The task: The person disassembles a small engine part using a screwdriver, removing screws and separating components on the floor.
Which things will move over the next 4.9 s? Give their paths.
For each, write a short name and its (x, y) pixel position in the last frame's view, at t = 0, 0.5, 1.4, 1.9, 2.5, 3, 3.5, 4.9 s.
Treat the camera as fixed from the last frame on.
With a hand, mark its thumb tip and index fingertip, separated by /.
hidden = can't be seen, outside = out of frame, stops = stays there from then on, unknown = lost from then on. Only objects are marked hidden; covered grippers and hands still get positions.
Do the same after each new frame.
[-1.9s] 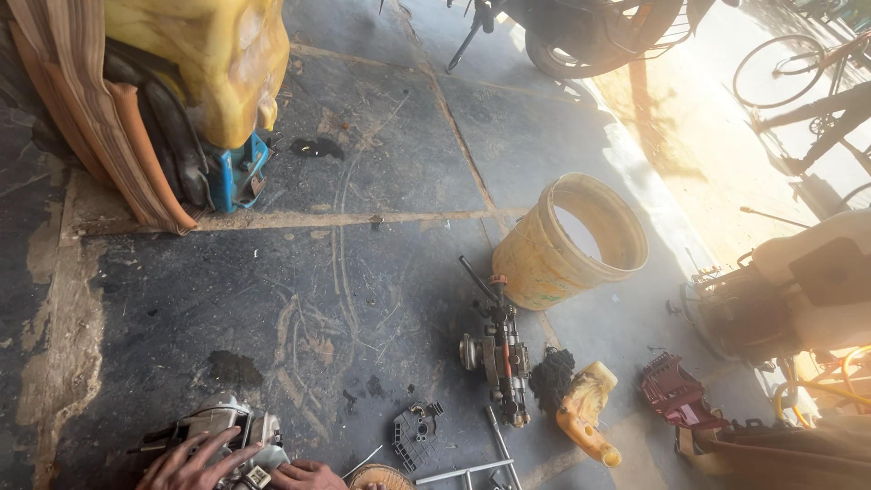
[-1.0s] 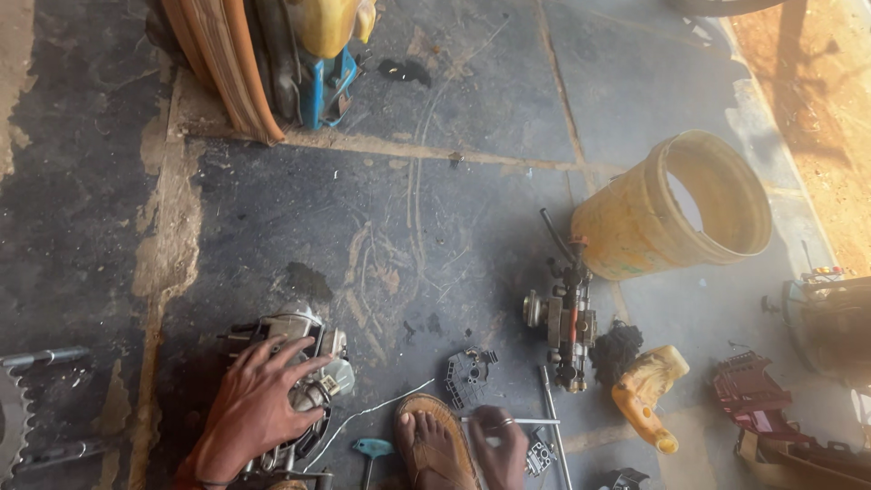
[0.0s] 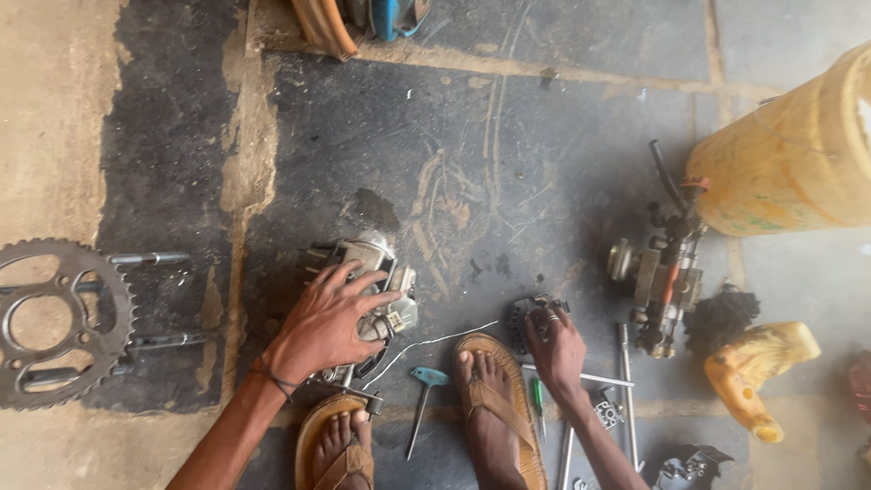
small metal engine: (358, 305) (349, 307) (375, 298) (364, 294) (364, 291) (359, 287) stops
teal T-handle screwdriver: (425, 393) (425, 393) (505, 341) (490, 319) (479, 322) (470, 329) (466, 315) (468, 301)
left hand: (379, 346)/(398, 294) (363, 351)/(393, 305) (425, 334)/(405, 283) (381, 282)/(375, 271) (384, 278)/(377, 267) (378, 279)/(376, 259) (378, 284)/(375, 257) (372, 267)/(369, 252)
right hand: (527, 318)/(535, 312) (468, 380)/(450, 354) (521, 337)/(508, 338) (505, 313)/(498, 314) (497, 321)/(490, 321) (484, 335)/(481, 338) (474, 315)/(484, 317) (484, 284)/(492, 307)

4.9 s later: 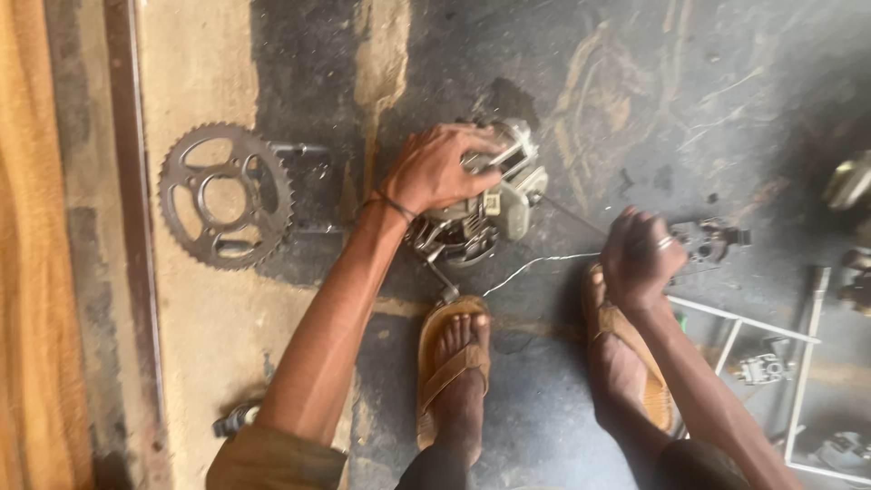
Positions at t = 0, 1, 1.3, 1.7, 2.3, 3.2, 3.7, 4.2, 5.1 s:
teal T-handle screwdriver: (599, 231) (597, 252) (592, 257) (593, 258) (604, 258) (629, 303) (589, 272) (591, 267) (592, 261)
left hand: (493, 176)/(492, 160) (494, 185)/(494, 162) (497, 182)/(492, 161) (513, 192)/(516, 164) (521, 210)/(523, 178) (589, 245)/(608, 229) (611, 277)/(608, 281) (617, 275)/(618, 269) (615, 265)/(609, 271)
right hand: (624, 215)/(628, 244) (620, 288)/(620, 262) (608, 304)/(611, 273) (613, 286)/(617, 266) (625, 289)/(630, 268) (618, 301)/(625, 296) (632, 308)/(651, 282) (645, 287)/(634, 281) (663, 290)/(643, 296)

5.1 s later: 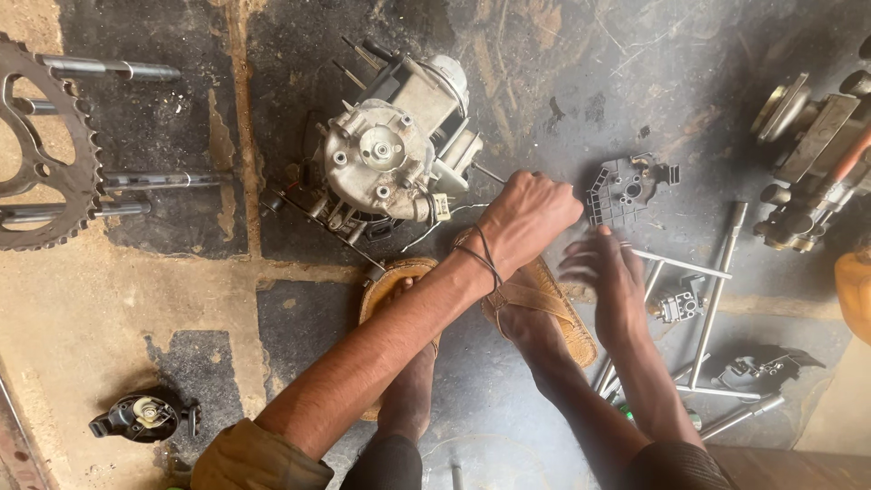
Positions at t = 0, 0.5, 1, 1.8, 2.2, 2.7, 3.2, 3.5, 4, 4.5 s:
left hand: (555, 205)/(549, 212) (536, 214)/(537, 214) (548, 208)/(542, 219) (542, 216)/(530, 224) (551, 216)/(543, 224) (537, 213)/(535, 223) (538, 212)/(537, 223) (540, 216)/(538, 225) (534, 211)/(530, 223) (545, 209)/(534, 218)
right hand: (605, 231)/(583, 236) (597, 236)/(585, 218) (615, 238)/(600, 229) (572, 245)/(566, 239) (596, 255)/(589, 243) (591, 262)/(582, 254) (586, 264)/(575, 257) (587, 266)/(578, 259) (587, 271)/(578, 264) (599, 246)/(560, 256)

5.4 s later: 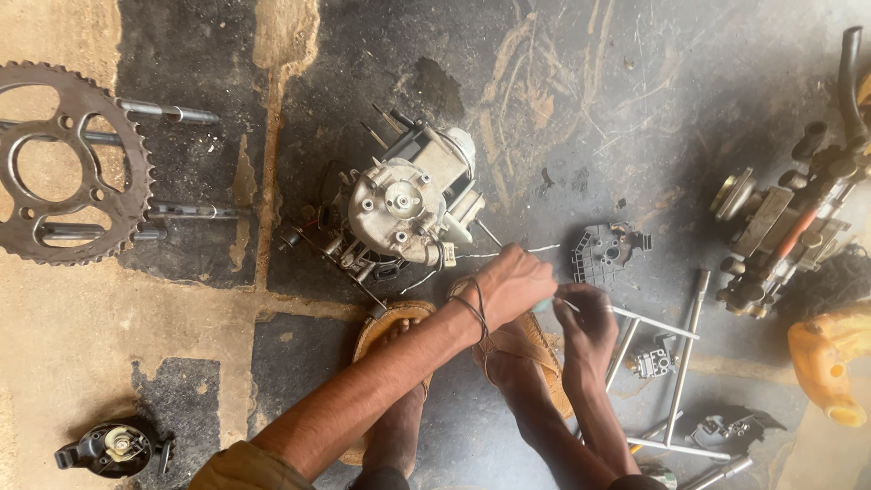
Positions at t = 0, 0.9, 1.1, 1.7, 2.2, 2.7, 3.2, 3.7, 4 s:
small metal engine: (406, 203) (406, 203) (406, 203) (406, 203) (406, 203) (392, 175) (392, 173) (409, 179) (408, 177)
teal T-handle screwdriver: (524, 271) (522, 273) (520, 275) (539, 280) (550, 275) (547, 254) (543, 249) (535, 246) (532, 250)
left hand: (530, 286)/(531, 293) (529, 284)/(528, 291) (536, 282)/(531, 290) (503, 244)/(499, 230) (477, 193)/(475, 205) (465, 188)/(463, 201) (468, 190)/(464, 199) (462, 168)/(460, 124) (457, 168)/(448, 116)
right hand: (558, 305)/(569, 294) (557, 311)/(556, 306) (578, 306)/(570, 294) (548, 301)/(541, 292) (573, 281)/(558, 279) (568, 257)/(557, 254) (561, 245)/(550, 244) (544, 255)/(557, 248) (533, 271)/(553, 255)

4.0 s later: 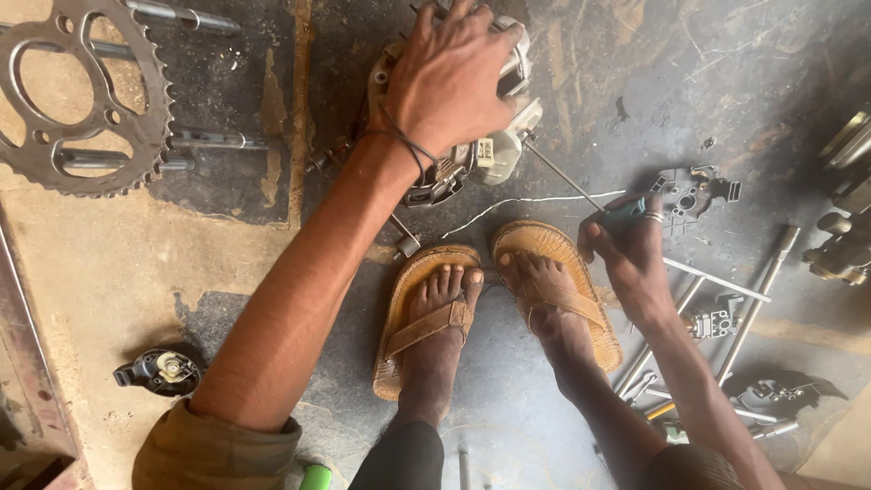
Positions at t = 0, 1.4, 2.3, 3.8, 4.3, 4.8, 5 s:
left hand: (510, 99)/(504, 30) (496, 85)/(504, 31) (505, 92)/(508, 27) stops
right hand: (589, 226)/(616, 209) (601, 231)/(620, 205) (592, 243)/(602, 208) (606, 229)/(608, 204) (609, 225)/(617, 206) (613, 232)/(636, 215) (626, 226)/(627, 211)

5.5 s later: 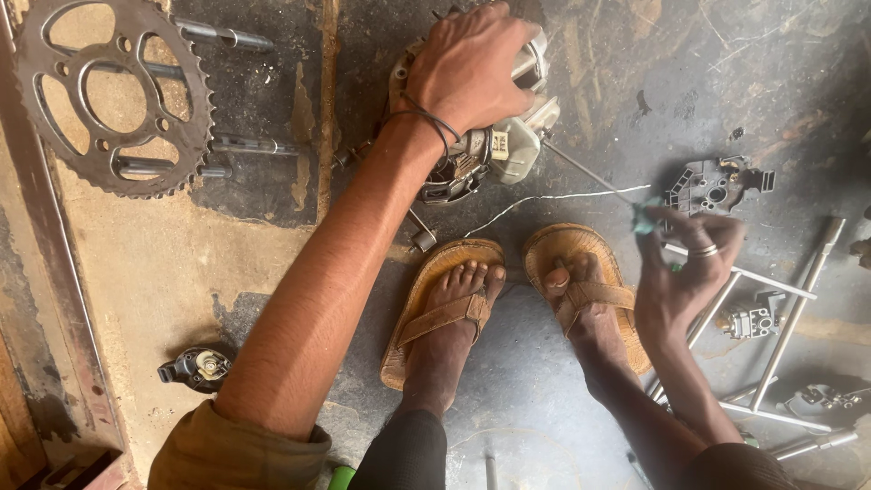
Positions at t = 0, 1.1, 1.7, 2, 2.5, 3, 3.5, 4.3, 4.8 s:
teal T-handle screwdriver: (612, 192) (611, 196) (606, 201) (608, 198) (600, 207) (609, 197) stops
right hand: (643, 227)/(654, 212) (636, 236)/(665, 218) (630, 236)/(650, 213) (636, 240)/(642, 221) (619, 243)/(641, 213) (644, 236)/(630, 212) (630, 231)/(638, 214) (636, 231)/(631, 211) (633, 235)/(651, 209)

